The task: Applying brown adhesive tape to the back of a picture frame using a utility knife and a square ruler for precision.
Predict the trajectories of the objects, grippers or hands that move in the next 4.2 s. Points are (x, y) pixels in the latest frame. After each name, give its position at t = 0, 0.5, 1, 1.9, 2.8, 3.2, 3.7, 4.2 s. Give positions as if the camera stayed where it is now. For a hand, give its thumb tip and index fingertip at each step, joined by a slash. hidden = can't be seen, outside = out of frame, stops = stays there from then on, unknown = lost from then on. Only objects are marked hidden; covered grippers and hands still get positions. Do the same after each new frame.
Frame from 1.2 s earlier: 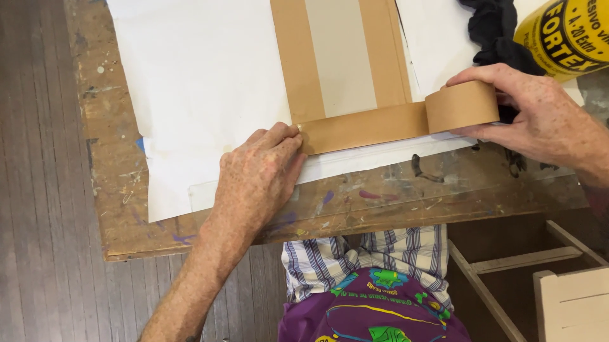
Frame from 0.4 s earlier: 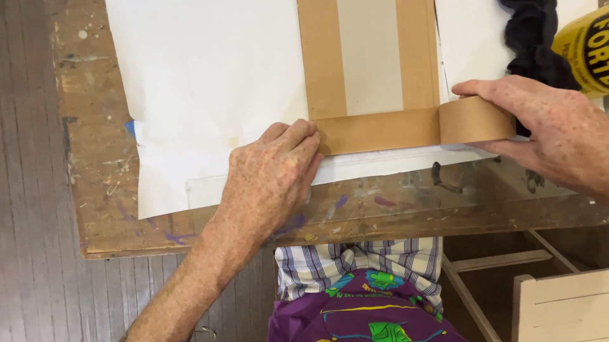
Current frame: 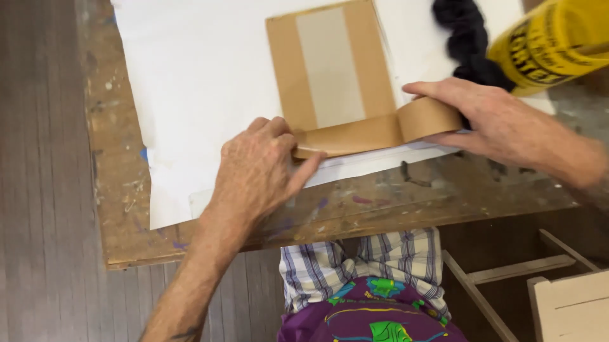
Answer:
roll of brown paper tape: (429, 118) (447, 109) (458, 109) (510, 109) (498, 96) (497, 101) (520, 106) (508, 106)
left hand: (322, 152)/(294, 152) (373, 141)/(385, 115) (417, 171)/(417, 121) (534, 186)/(517, 162) (499, 141)/(484, 130) (500, 147)/(490, 138) (521, 166)/(524, 163) (497, 163)/(497, 162)
right hand: (435, 144)/(412, 87) (459, 134)/(457, 76) (469, 118)/(472, 61) (524, 175)/(521, 156) (500, 155)/(515, 137) (519, 146)/(520, 138) (545, 159)/(541, 159) (530, 165)/(531, 155)

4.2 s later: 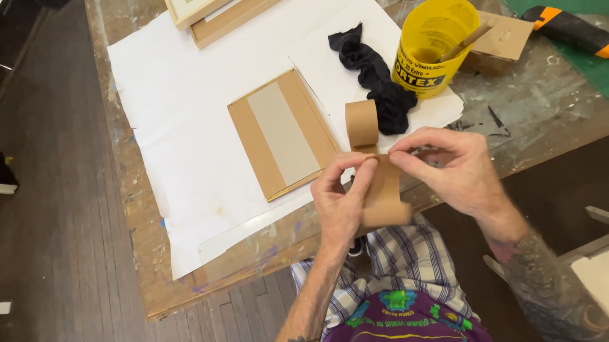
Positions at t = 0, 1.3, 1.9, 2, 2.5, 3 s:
black and orange utility knife: (569, 30) (569, 30) (569, 25) (566, 33) (539, 113) (493, 123)
left hand: (370, 162)/(371, 161) (388, 173)/(391, 169) (369, 179)/(357, 151) (368, 174)/(354, 147) (355, 164)/(344, 144) (357, 160)/(348, 142)
right hand: (397, 157)/(395, 149) (391, 165)/(395, 165) (573, 48)/(586, 10) unknown

